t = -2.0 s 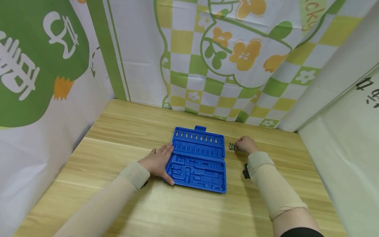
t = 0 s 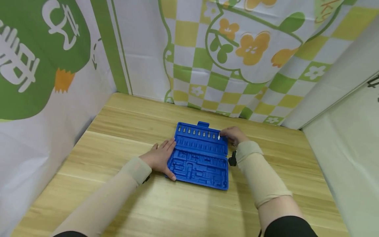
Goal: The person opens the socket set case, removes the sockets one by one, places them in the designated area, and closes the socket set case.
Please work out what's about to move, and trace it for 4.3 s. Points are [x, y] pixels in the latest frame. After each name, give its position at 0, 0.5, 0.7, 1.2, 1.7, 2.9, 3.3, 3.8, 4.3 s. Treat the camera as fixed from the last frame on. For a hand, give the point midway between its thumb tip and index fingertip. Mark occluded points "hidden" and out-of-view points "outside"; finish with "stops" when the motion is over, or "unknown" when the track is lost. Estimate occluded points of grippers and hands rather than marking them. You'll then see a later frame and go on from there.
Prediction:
small silver bit socket: [219, 137] [219, 137] [219, 137] [219, 136] [235, 135] [244, 146] [242, 145] stops
right hand: [223, 134] [221, 133] [221, 133] [223, 132] [238, 131] [247, 143] [245, 144] [245, 143] [245, 136]

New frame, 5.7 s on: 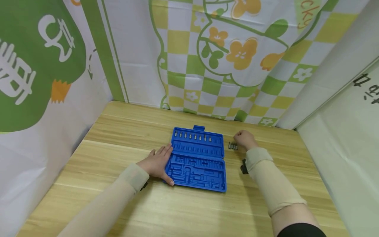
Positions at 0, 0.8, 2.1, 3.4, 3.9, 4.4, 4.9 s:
small silver bit socket: [210, 140] [210, 140] [210, 140] [221, 137] [236, 138] [242, 148] [240, 147]
right hand: [239, 138] [218, 136] [213, 137] [225, 132] [239, 134] [244, 145] [242, 145]

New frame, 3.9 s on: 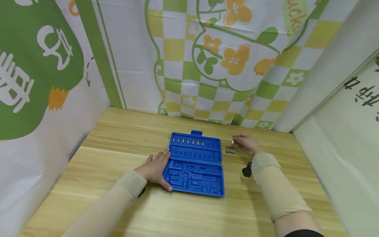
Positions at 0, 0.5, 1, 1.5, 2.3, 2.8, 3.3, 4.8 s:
small silver bit socket: [233, 142] [239, 151] [237, 151] [236, 150] [236, 151] hidden hidden [237, 151]
right hand: [235, 137] [241, 148] [239, 148] [239, 148] [239, 146] [218, 134] [209, 139] [205, 140]

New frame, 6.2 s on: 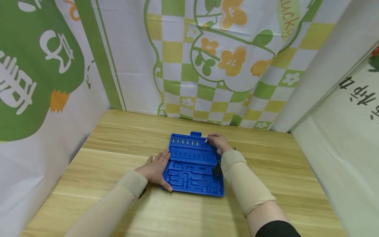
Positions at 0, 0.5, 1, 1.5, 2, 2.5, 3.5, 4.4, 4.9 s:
small silver bit socket: [207, 140] [215, 140] [229, 142] [240, 149] [238, 151] [238, 151] hidden hidden hidden
right hand: [210, 136] [218, 136] [230, 137] [241, 146] [240, 148] [240, 148] [226, 136] [200, 142] [200, 141]

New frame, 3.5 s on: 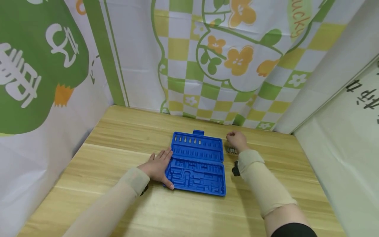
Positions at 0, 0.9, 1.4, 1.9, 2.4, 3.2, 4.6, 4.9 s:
small silver bit socket: [200, 142] [200, 142] [199, 142] [200, 140] [214, 137] [234, 141] [242, 151] [242, 151]
right hand: [229, 136] [203, 140] [203, 140] [204, 136] [218, 133] [235, 137] [244, 148] [244, 148]

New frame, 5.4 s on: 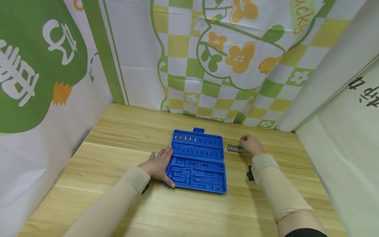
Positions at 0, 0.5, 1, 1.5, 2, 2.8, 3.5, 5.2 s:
small silver bit socket: [195, 140] [195, 140] [195, 140] [195, 139] [196, 140] [197, 138] [217, 138] [246, 150]
right hand: [242, 140] [212, 135] [202, 135] [199, 138] [198, 139] [200, 135] [220, 133] [249, 147]

